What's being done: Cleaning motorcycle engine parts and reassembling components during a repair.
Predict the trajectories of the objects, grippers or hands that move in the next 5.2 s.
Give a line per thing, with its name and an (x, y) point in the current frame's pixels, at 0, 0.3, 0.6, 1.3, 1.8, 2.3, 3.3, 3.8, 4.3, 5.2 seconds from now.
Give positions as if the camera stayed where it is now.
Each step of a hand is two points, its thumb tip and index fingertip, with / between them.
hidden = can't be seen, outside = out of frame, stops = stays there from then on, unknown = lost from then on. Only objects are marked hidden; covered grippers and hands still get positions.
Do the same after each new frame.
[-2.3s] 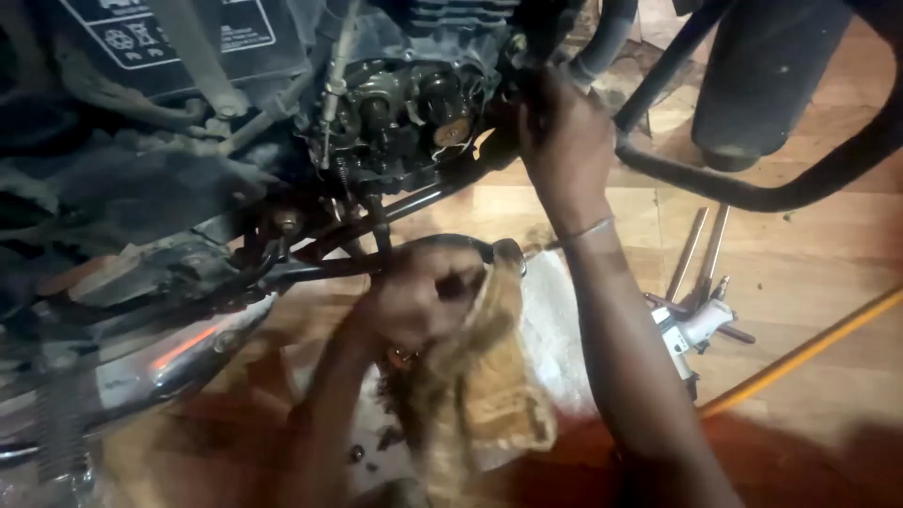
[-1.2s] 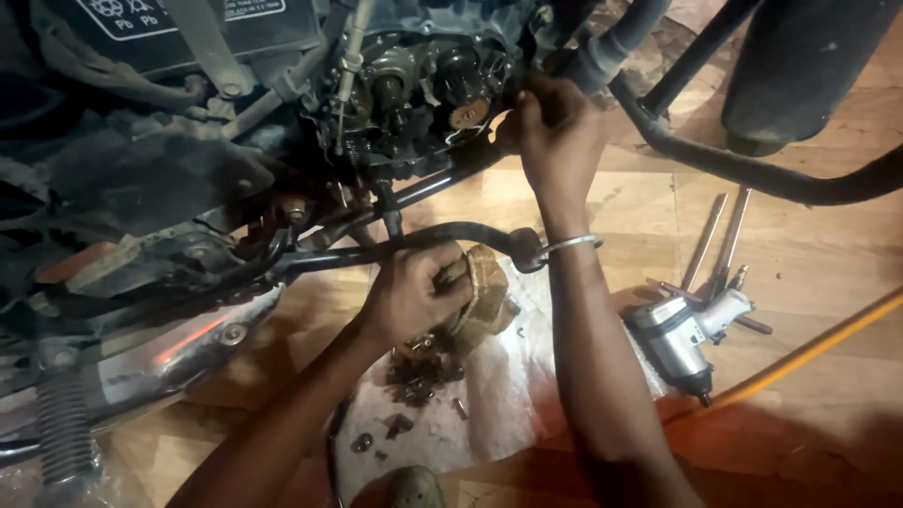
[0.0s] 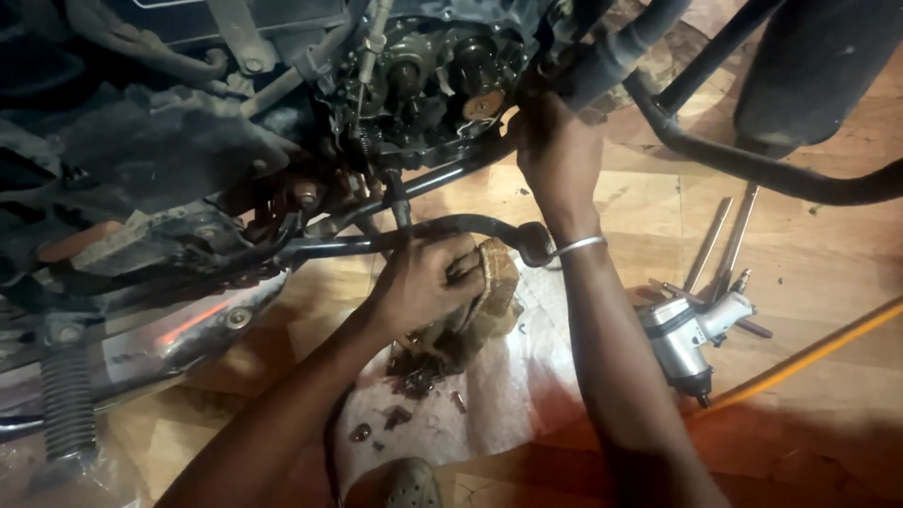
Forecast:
yellow-brown checked rag: (483, 305) (487, 284) (461, 234) (462, 273) (475, 272) (474, 275) (468, 297) (454, 307) (481, 281) (484, 280)
thin metal scraper blade: hidden hidden (553, 175) (496, 231) (547, 87) (523, 80) hidden hidden hidden hidden
left hand: (478, 273)/(458, 266) (466, 252)/(464, 246) (416, 210)/(418, 178) (428, 236)/(431, 221) (463, 249)/(456, 227) (465, 257)/(462, 228) (467, 275)/(464, 256) (472, 269)/(467, 250) stops
right hand: (527, 108)/(526, 83) (527, 113)/(530, 99) (565, 193)/(564, 187) (487, 256)/(482, 247) (548, 113)/(561, 111) (528, 92)/(538, 85) (402, 68)/(402, 56) (417, 53)/(432, 54) unknown

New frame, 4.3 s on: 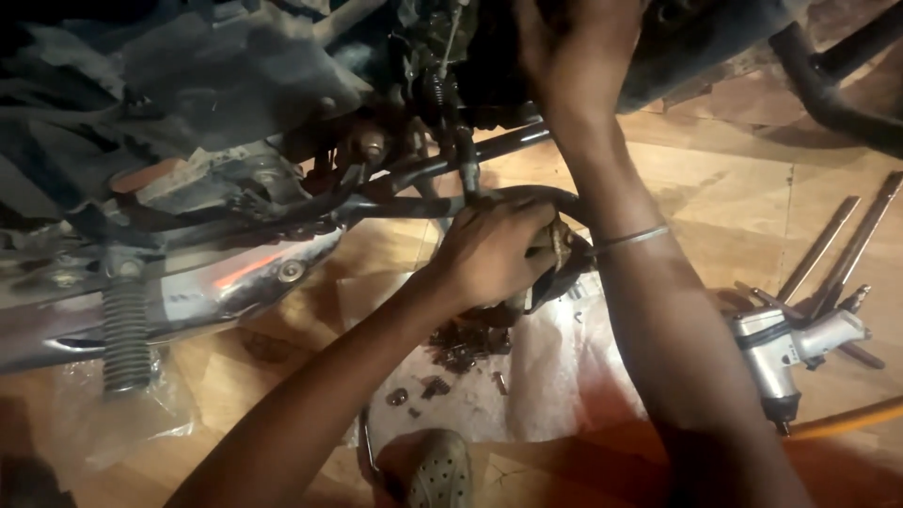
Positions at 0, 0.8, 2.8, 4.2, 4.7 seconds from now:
yellow-brown checked rag: (559, 265) (561, 264) (570, 261) (581, 244) (578, 241)
left hand: (551, 252)/(545, 229) (554, 255)/(549, 225) (554, 254)/(553, 217) (557, 241)/(562, 209) (559, 246)/(559, 207)

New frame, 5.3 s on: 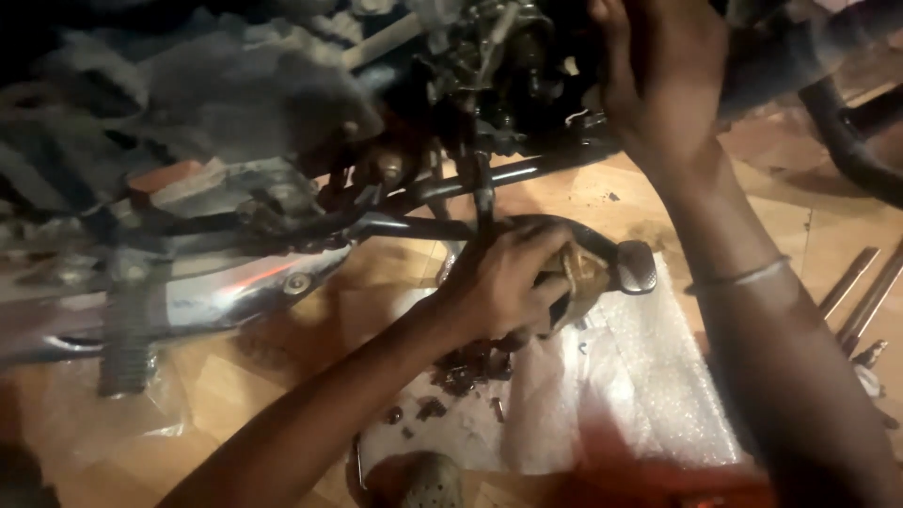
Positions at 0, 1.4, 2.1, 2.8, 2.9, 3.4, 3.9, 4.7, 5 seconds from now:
yellow-brown checked rag: (578, 282) (486, 312) (482, 313) (481, 307) (487, 310) (483, 308) (484, 306) (488, 310) (490, 312)
left hand: (566, 284)/(566, 252) (450, 172)/(428, 63) (466, 181)/(438, 58) (469, 171)/(442, 54) (467, 172)/(442, 57) (465, 172)/(444, 57) (468, 170)/(446, 58) (449, 158)/(430, 65) (452, 163)/(433, 67)
right hand: (620, 14)/(604, 12) (511, 111)/(499, 77) (497, 87)/(516, 51) (506, 77)/(526, 65) (497, 90)/(510, 71) (496, 77)/(517, 52) (495, 87)/(515, 55) (495, 97)/(514, 46) (490, 110)/(504, 63)

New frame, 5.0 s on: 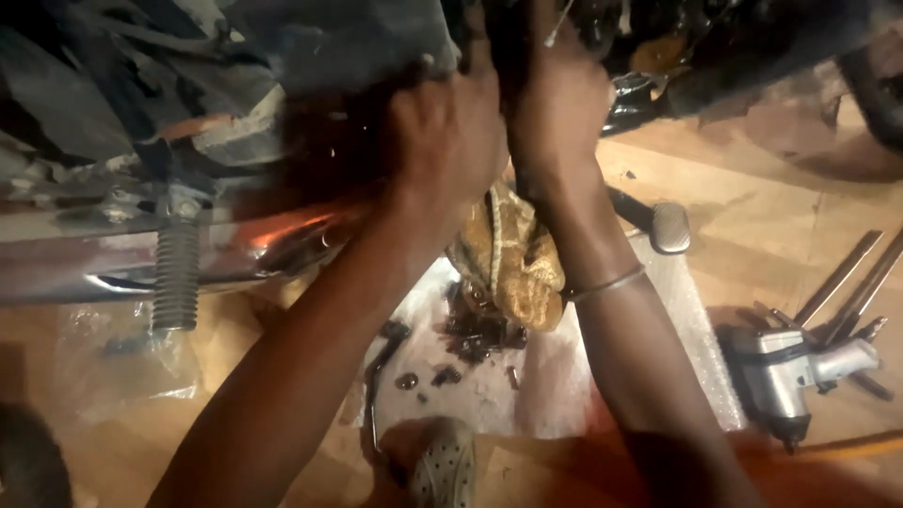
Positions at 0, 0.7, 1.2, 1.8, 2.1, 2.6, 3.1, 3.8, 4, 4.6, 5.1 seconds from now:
left hand: (474, 110)/(461, 7) (494, 129)/(468, 3) (498, 123)/outside (498, 125)/outside (503, 127)/outside stops
right hand: (516, 52)/outside (536, 26)/(557, 9) (535, 33)/(565, 20) (551, 30)/(560, 20) (534, 39)/(546, 19) (523, 40)/(535, 14) (519, 48)/outside (523, 47)/(538, 1) (519, 41)/(537, 9) stops

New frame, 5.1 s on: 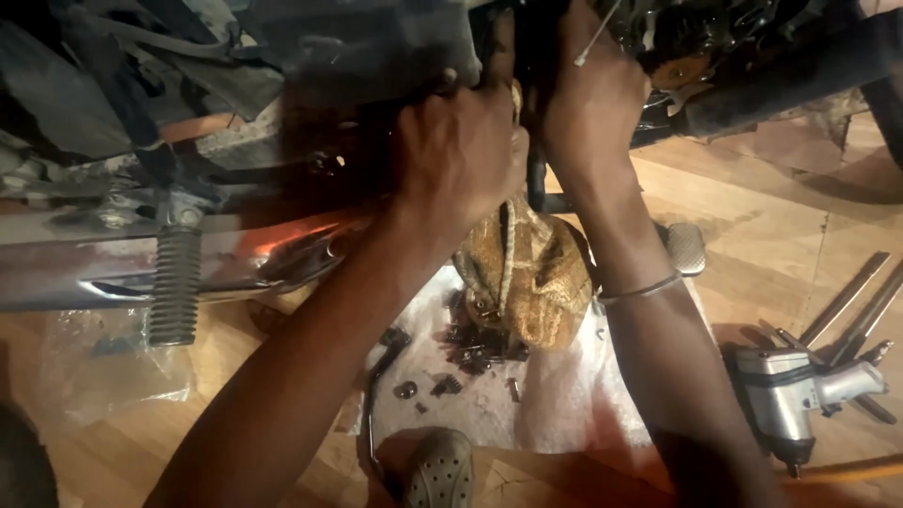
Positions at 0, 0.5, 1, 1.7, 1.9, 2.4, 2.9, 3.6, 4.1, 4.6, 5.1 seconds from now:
left hand: (519, 132)/(492, 3) (519, 137)/(496, 7) (518, 136)/(494, 10) (518, 133)/(491, 6) (518, 134)/(491, 7) (517, 134)/(490, 10) (517, 134)/(495, 10) (515, 133)/(486, 8) (513, 133)/(487, 10) (508, 153)/(484, 30) (477, 174)/(482, 36)
right hand: (541, 39)/(561, 18) (534, 54)/outside (536, 55)/outside (541, 47)/outside (544, 50)/outside (544, 47)/outside (553, 52)/(563, 1) (541, 48)/(554, 1) (526, 29)/(561, 2) (575, 66)/(591, 34) (534, 66)/(536, 16)

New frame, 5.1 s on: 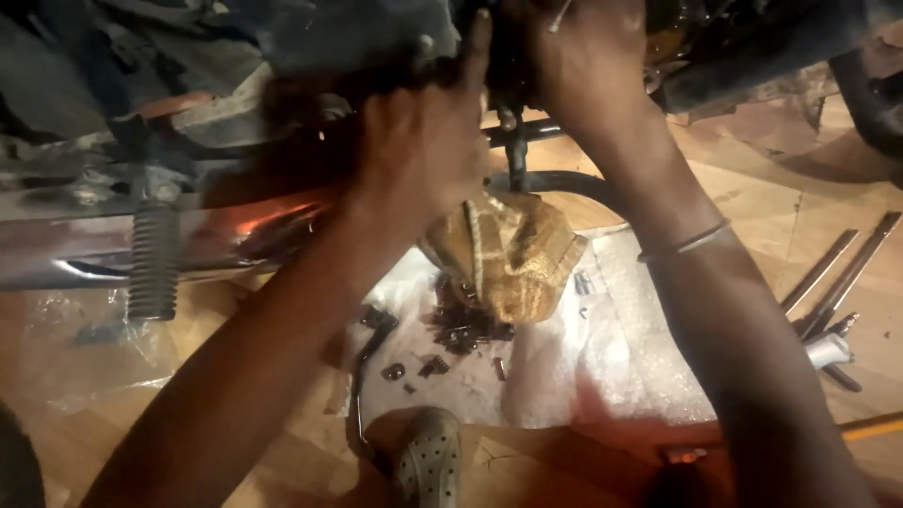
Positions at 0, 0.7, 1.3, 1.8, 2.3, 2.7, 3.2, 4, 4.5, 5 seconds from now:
yellow-brown checked rag: (505, 257) (311, 385) (333, 358) stops
thin metal scraper blade: hidden (608, 178) (519, 239) (512, 112) (489, 99) (464, 99) (484, 50) (485, 29) (484, 29) hidden
left hand: (468, 153)/(472, 13) (360, 299)/(346, 287) (518, 259)/(507, 242) (485, 162)/(485, 131) (467, 136)/(478, 132) (454, 123)/(451, 114) (476, 90)/(495, 81) (479, 79)/(488, 92) (485, 93)/(492, 106) (481, 91)/(489, 107)
right hand: (524, 45)/outside (619, 168)/(630, 145) (525, 262)/(542, 230) (522, 155)/(531, 151) (492, 127)/(499, 127) (492, 51)/(493, 53) (507, 31)/(512, 8) (504, 25)/(510, 18) stops

